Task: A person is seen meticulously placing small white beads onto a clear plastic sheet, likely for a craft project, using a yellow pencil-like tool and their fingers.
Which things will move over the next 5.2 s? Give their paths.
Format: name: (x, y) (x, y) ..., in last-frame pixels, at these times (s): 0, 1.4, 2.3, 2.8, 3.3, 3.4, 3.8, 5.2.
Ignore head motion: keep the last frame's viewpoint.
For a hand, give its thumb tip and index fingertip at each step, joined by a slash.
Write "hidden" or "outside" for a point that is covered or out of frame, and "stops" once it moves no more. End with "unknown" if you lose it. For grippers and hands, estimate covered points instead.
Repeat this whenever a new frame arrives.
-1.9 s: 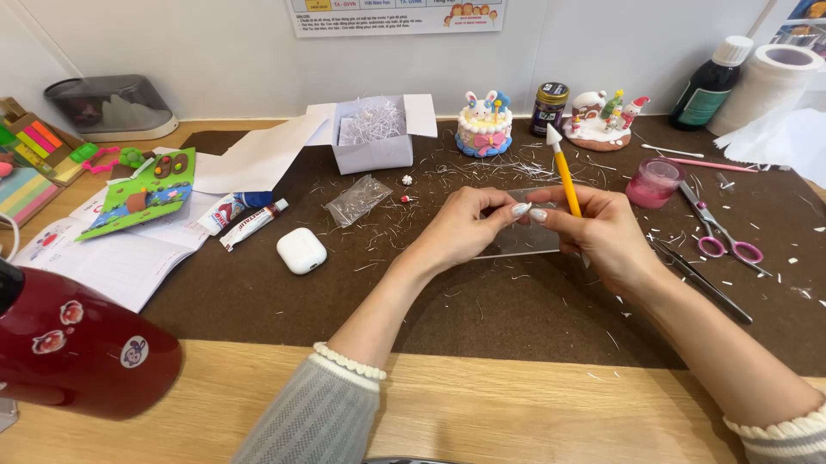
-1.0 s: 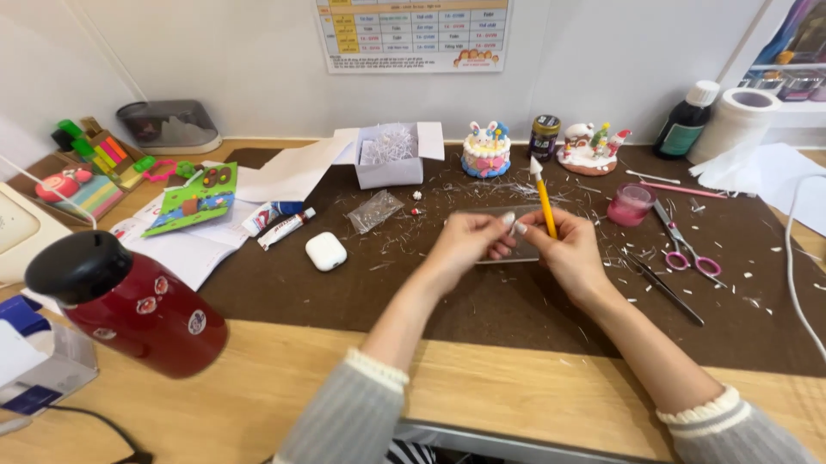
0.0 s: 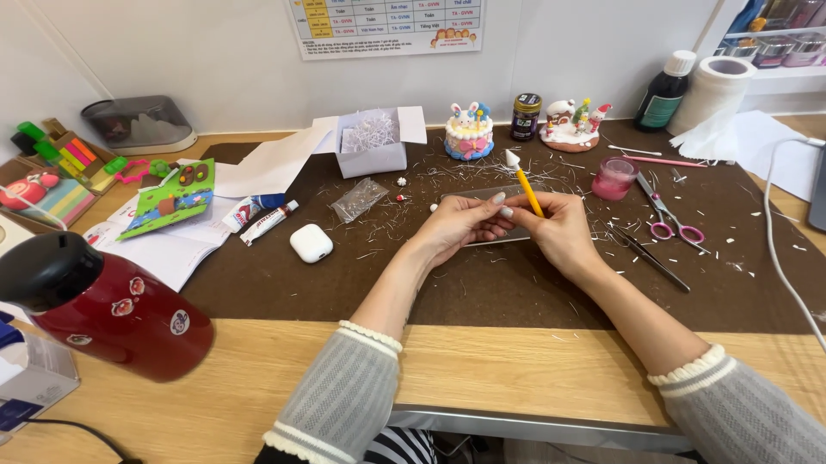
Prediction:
yellow sculpting tool with white tips: (530, 195) (535, 182) (558, 198) stops
lump of white clay: (434, 208) (429, 207) (472, 212) (501, 214) (494, 205) (494, 203) (494, 193) (478, 214)
left hand: (506, 197)/(509, 215) (425, 210)/(431, 206) (497, 212)/(500, 194) (505, 213)/(504, 209) (498, 202)/(498, 204) (495, 199)/(495, 201) (485, 185)/(490, 189) (482, 208)/(489, 212)
right hand: (505, 211)/(501, 204) (527, 203)/(525, 188) (488, 235)/(485, 204) (500, 218)/(489, 198) (500, 209)/(496, 204) (503, 204)/(497, 200) (507, 202)/(508, 187) (514, 204)/(515, 202)

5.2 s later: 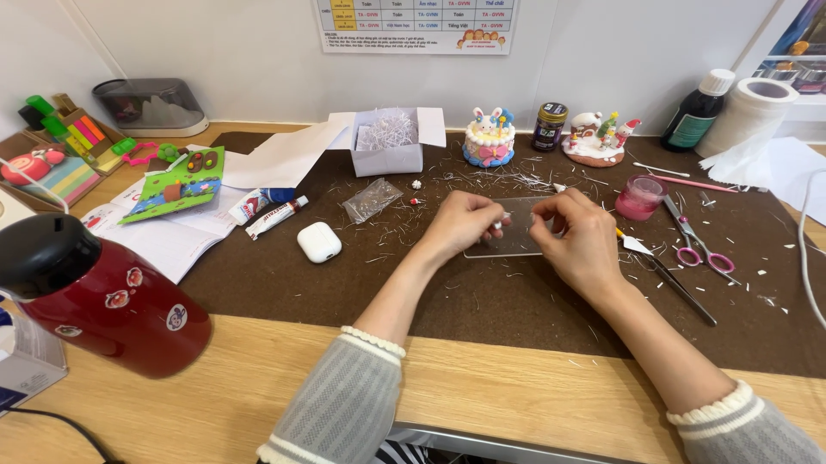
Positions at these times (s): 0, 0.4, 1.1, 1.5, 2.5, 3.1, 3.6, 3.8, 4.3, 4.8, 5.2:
lump of white clay: (498, 224) (499, 219) (496, 211) hidden hidden hidden hidden hidden hidden hidden (516, 214)
small white clay bead: hidden (521, 228) hidden hidden hidden (513, 229) (511, 235) (509, 234) (510, 238) stops
left hand: (502, 218)/(509, 223) (501, 205)/(506, 210) (499, 200)/(499, 210) (498, 203)/(497, 211) (509, 215)/(501, 211) (501, 208)/(503, 210) (500, 207)/(503, 210) (500, 208)/(503, 210) (501, 208)/(504, 209) (500, 208)/(503, 209) (518, 211)/(516, 215)
right hand: (536, 216)/(538, 214) (527, 226)/(522, 221) (509, 256)/(507, 243) (518, 251)/(516, 233) (522, 251)/(516, 242) (533, 257)/(514, 226) (532, 258)/(510, 238) (535, 256)/(511, 234) (535, 261)/(507, 236) (547, 255)/(516, 228) (522, 230)/(518, 215)

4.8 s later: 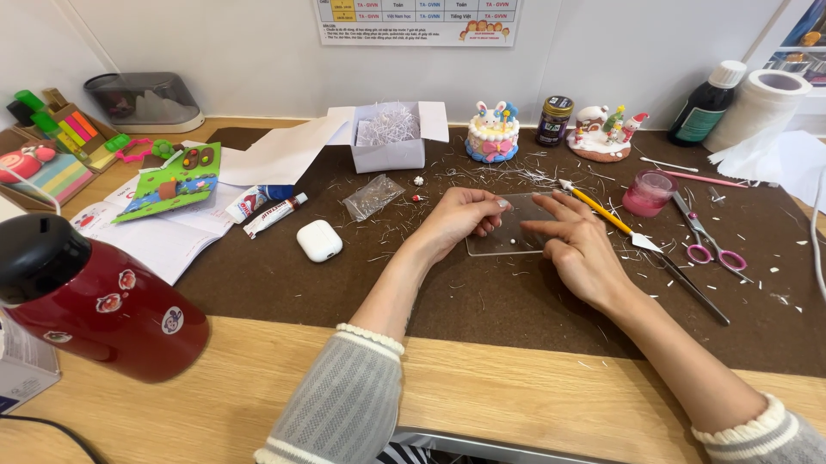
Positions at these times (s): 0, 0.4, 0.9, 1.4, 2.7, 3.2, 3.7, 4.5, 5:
lump of white clay: hidden (521, 211) (539, 214) (526, 214) (522, 211) hidden hidden hidden hidden
left hand: (504, 205)/(507, 206) (524, 208)/(521, 213) (542, 208)/(534, 219) (518, 216)/(520, 216) (520, 214)/(523, 217) (505, 208)/(506, 216) stops
right hand: (553, 254)/(521, 226) (527, 228)/(524, 212) (537, 219)/(540, 218) (549, 221)/(551, 218) (542, 220)/(537, 213) (542, 258)/(524, 246) (537, 263)/(522, 245) (537, 252)/(527, 239) (541, 254)/(531, 243)

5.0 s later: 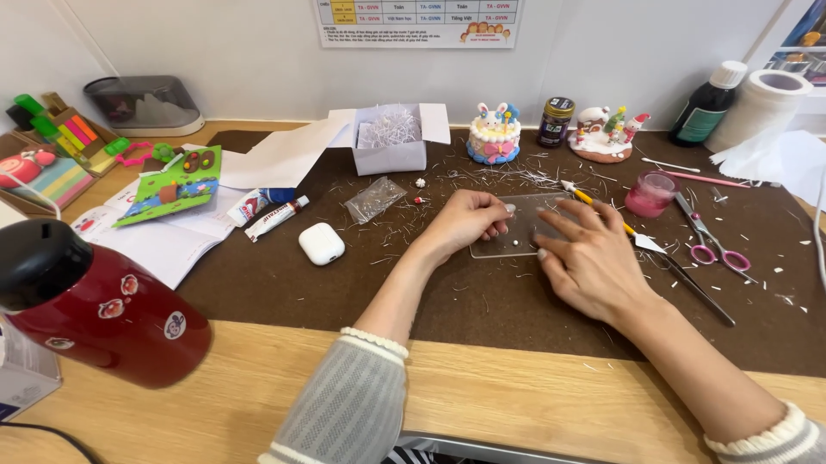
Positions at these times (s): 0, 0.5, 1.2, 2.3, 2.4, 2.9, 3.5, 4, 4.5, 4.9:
lump of white clay: hidden hidden hidden (527, 222) (532, 223) (538, 224) (534, 226) (504, 215) stops
left hand: (510, 210)/(512, 217) (511, 210)/(512, 216) (509, 212)/(512, 217) (524, 220)/(532, 226) (527, 220)/(536, 227) (537, 223)/(542, 231) (532, 224)/(530, 228) (500, 215)/(506, 215) stops
right hand: (545, 255)/(535, 245) (556, 255)/(536, 238) (554, 256)/(537, 233) (538, 236)/(531, 222) (545, 230)/(539, 226) (544, 226)/(542, 225) (545, 225)/(544, 225) (565, 250)/(559, 244) (573, 255)/(569, 235) (545, 263)/(542, 232)

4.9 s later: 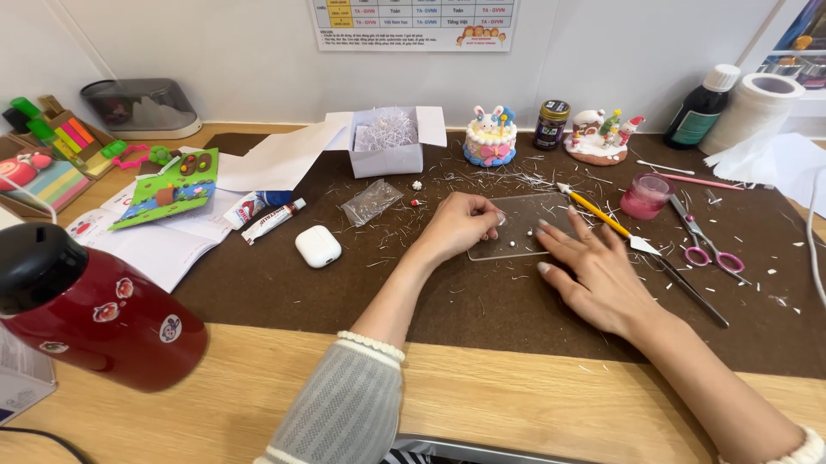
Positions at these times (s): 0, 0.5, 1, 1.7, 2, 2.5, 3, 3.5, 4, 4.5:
right hand: (539, 265)/(537, 234) (560, 250)/(560, 234) (556, 243)/(554, 224) (552, 253)/(547, 228) (557, 250)/(550, 226) (559, 251)/(547, 223) (553, 251)/(540, 221) (557, 246)/(541, 225) stops

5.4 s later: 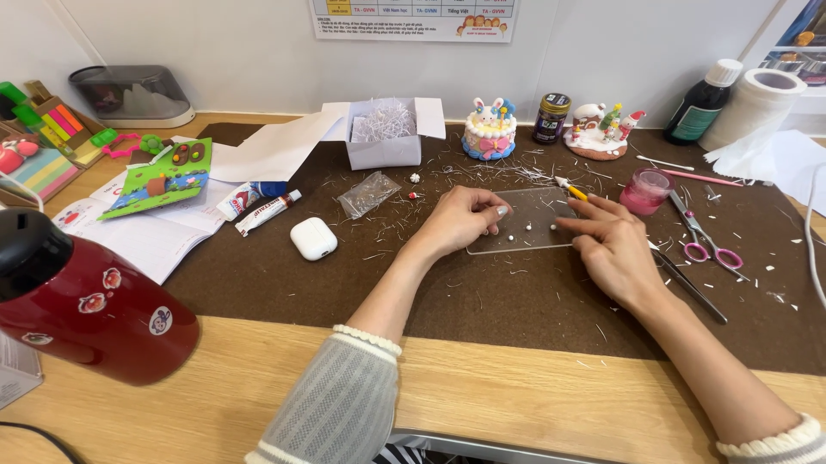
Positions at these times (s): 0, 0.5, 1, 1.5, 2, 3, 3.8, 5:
lump of white clay: hidden hidden hidden hidden hidden hidden (515, 197) (535, 223)
left hand: (503, 212)/(510, 212) (504, 215)/(510, 215) (512, 213)/(511, 218) (505, 218)/(505, 219) (496, 194)/(501, 200) (504, 177)/(506, 185) (515, 193)/(522, 202) (535, 220)/(534, 228)
right hand: (580, 243)/(556, 222) (564, 254)/(540, 230) (568, 251)/(548, 228) (562, 245)/(549, 226) (570, 236)/(556, 217) (571, 233)/(558, 214) (553, 223)/(544, 212) (541, 224)/(539, 224)

